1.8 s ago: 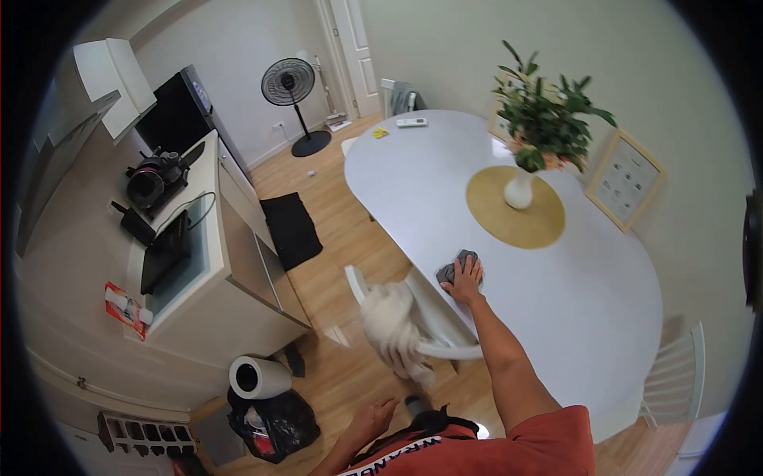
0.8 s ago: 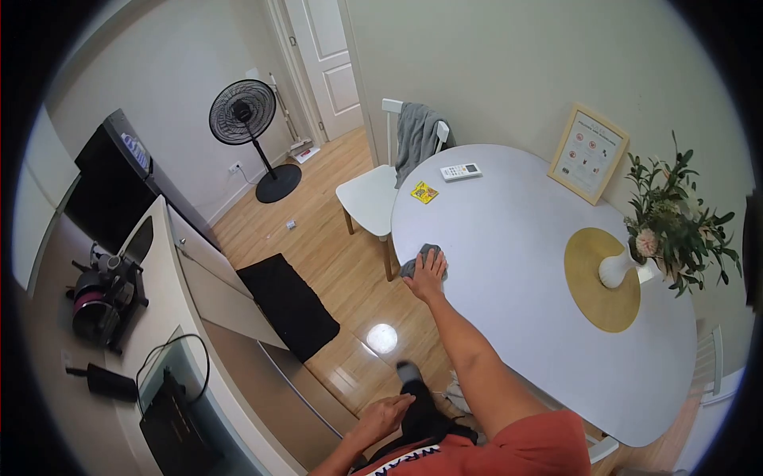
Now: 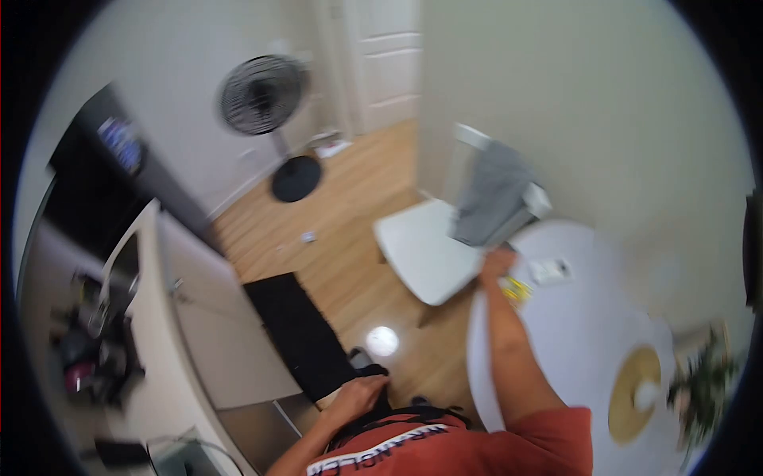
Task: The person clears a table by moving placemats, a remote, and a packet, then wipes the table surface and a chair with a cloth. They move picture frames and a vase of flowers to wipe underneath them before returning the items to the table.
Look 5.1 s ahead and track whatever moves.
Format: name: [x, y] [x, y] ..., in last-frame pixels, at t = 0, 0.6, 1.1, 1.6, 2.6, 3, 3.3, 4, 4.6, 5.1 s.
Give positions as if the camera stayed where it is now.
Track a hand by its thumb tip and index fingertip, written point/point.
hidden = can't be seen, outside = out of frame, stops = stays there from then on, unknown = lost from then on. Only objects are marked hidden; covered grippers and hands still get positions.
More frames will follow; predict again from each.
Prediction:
dark gray waffle cloth: [503, 249] [280, 221] [141, 257] [144, 256] [144, 256] [144, 256] [144, 256] hidden hidden hidden
light gray cloth: hidden hidden hidden hidden hidden [199, 280] [197, 294] [382, 418] [580, 442] [534, 371]
cream cabinet door: [197, 264] [197, 264] [197, 264] [197, 270] [218, 245] [212, 254] [198, 260] hidden hidden hidden
left hand: [377, 388]/[384, 377] [232, 269]/[233, 261] [183, 279]/[190, 287] [179, 283]/[184, 282] [182, 307]/[185, 305] [191, 289]/[191, 291] [190, 299]/[192, 302] [378, 431]/[381, 423] [537, 284]/[543, 278] [558, 281]/[565, 255]
right hand: [491, 253]/[503, 250] [271, 220]/[276, 206] [141, 260]/[133, 252] [165, 269]/[167, 259] [204, 218]/[201, 212] [196, 241]/[195, 235] [181, 273]/[180, 265] [375, 421]/[397, 443] [580, 415]/[589, 426] [519, 380]/[531, 369]

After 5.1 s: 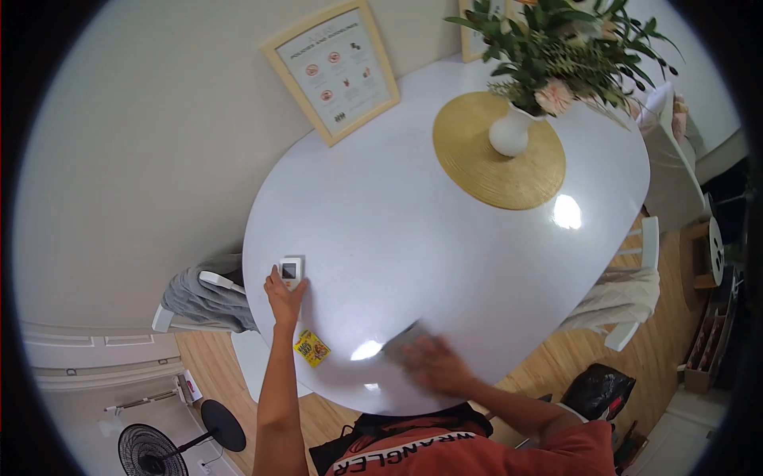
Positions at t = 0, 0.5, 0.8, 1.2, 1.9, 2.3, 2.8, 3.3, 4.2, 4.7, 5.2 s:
light gray cloth: [408, 344] [301, 179] [249, 263] [343, 193] [302, 174] [304, 207] [256, 263] [384, 237] [270, 297] [259, 282] [279, 326]
white remote control: [291, 275] [234, 301] [222, 325] [251, 344] [240, 358] [246, 358] [242, 349] [273, 255] [300, 232] stops
yellow seasoning packet: [312, 349] [312, 349] [312, 349] [312, 349] [312, 349] [312, 349] [312, 349] [312, 349] [315, 342] [306, 355] [254, 373]
left hand: [304, 280]/[273, 264] [252, 300]/[223, 292] [233, 319]/[220, 316] [272, 344]/[255, 333] [255, 357]/[236, 347] [261, 357]/[240, 347] [254, 344]/[234, 336] [283, 264]/[262, 242] [325, 354]/[289, 330] [307, 365]/[281, 351] [252, 375]/[229, 367]
right hand: [411, 370]/[403, 349] [286, 197]/[287, 179] [260, 286]/[250, 276] [333, 207]/[328, 194] [294, 178]/[290, 166] [302, 208]/[299, 198] [264, 271]/[261, 266] [380, 238]/[375, 230] [254, 299]/[252, 295] [241, 275]/[238, 273] [289, 331]/[281, 330]

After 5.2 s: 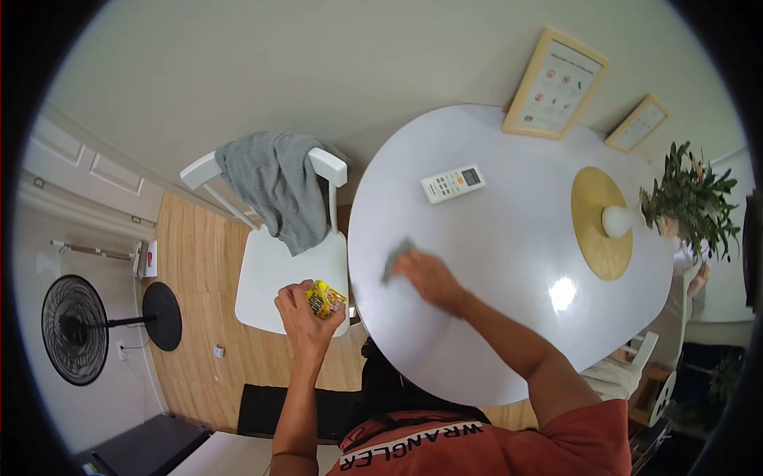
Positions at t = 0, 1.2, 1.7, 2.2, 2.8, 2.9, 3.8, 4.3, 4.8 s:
light gray cloth: [399, 262] [422, 353] [557, 213] [580, 307] [455, 338] [414, 355] [402, 257] [495, 368] [462, 406]
yellow seasoning packet: [324, 300] [412, 230] stops
left hand: [338, 304]/[311, 281] [435, 245]/[428, 213] [435, 329]/[434, 300] [392, 349]/[367, 330] [373, 330]/[376, 330] [371, 321]/[375, 323] [381, 328]/[383, 333] [375, 325]/[377, 328] [381, 325]/[382, 327]
right hand: [409, 273]/[397, 267] [428, 378]/[414, 365] [547, 209]/[556, 195] [578, 306]/[583, 293] [445, 354]/[444, 334] [409, 372]/[401, 353] [442, 262]/[432, 233] [515, 387]/[516, 359] [474, 404]/[493, 407]

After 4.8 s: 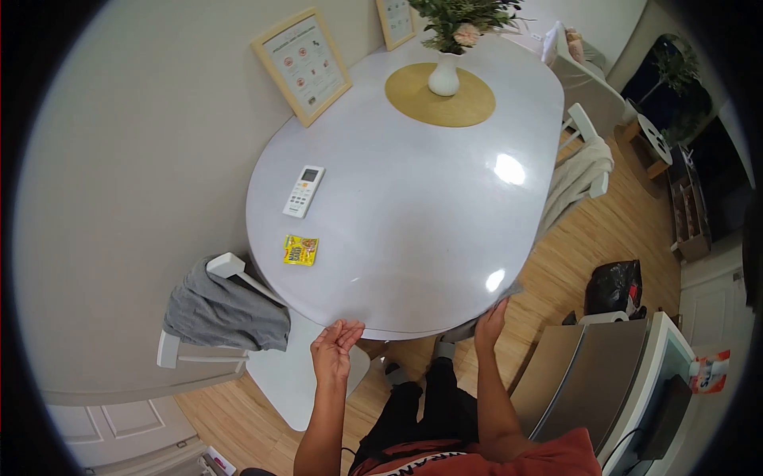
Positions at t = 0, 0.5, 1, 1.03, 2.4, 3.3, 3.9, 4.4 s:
light gray cloth: [486, 313] [323, 276] [264, 285] [260, 288] [376, 304] [427, 266] [536, 114] [540, 80]
left hand: [338, 319]/[343, 321] [328, 313]/[336, 313] [328, 311]/[338, 313] [328, 310]/[339, 313] [337, 322]/[344, 323] [399, 284]/[396, 281] [550, 176]/[546, 165] [560, 127]/[552, 114]
right hand: [492, 301]/[510, 287] [308, 296]/[309, 269] [256, 261]/[255, 248] [257, 259]/[256, 249] [417, 284]/[378, 278] [438, 293]/[422, 274] [537, 123]/[533, 114] [540, 82]/[537, 77]

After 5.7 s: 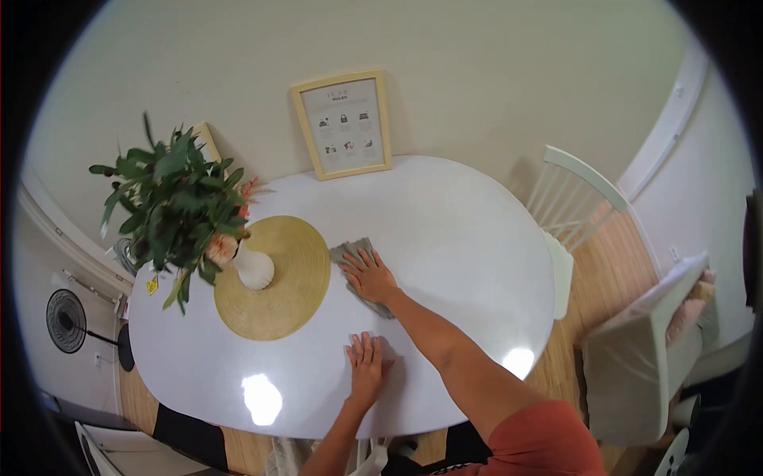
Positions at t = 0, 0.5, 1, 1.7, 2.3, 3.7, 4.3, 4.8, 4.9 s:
light gray cloth: [359, 269] [397, 196] [400, 193] [325, 204] [511, 268] [565, 279] [561, 281] [557, 262] [559, 250]
white spindle-back chair: [563, 224] [563, 224] [563, 224] [563, 224] [563, 224] [549, 229] [528, 230] [514, 230] [519, 225]
left hand: [392, 362]/[379, 339] [406, 315]/[386, 302] [404, 311]/[382, 301] [404, 315]/[384, 303] [403, 318]/[387, 303] [516, 283]/[504, 283] [516, 296]/[511, 298] [517, 298]/[518, 300] [531, 298]/[531, 304]
right hand: [349, 273]/[342, 260] [389, 194]/[383, 186] [399, 192]/[386, 181] [325, 205]/[313, 195] [514, 272]/[504, 256] [563, 278]/[567, 267] [562, 264]/[565, 261] [557, 246]/[555, 240] [561, 236]/[560, 229]

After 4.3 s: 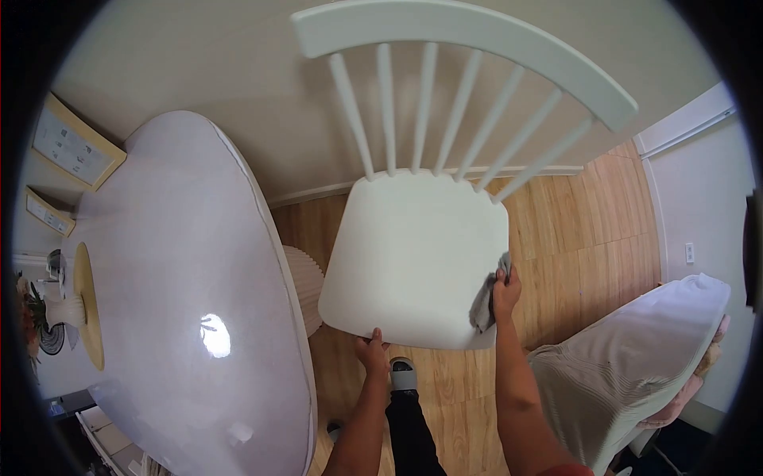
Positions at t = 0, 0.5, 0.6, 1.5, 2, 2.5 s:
light gray cloth: [489, 299] [488, 265] [490, 253] [152, 457] [108, 415] [90, 391]
white spindle-back chair: [423, 202] [401, 193] [401, 191] [284, 185] stops
left hand: [377, 325]/[372, 324] [376, 332]/[381, 333] [386, 350]/[388, 357] outside outside outside
right hand: [499, 268]/[509, 261] [495, 235]/[495, 220] [501, 224]/[503, 208] [159, 467]/[143, 447] [115, 427]/[106, 413] [95, 400]/[88, 387]

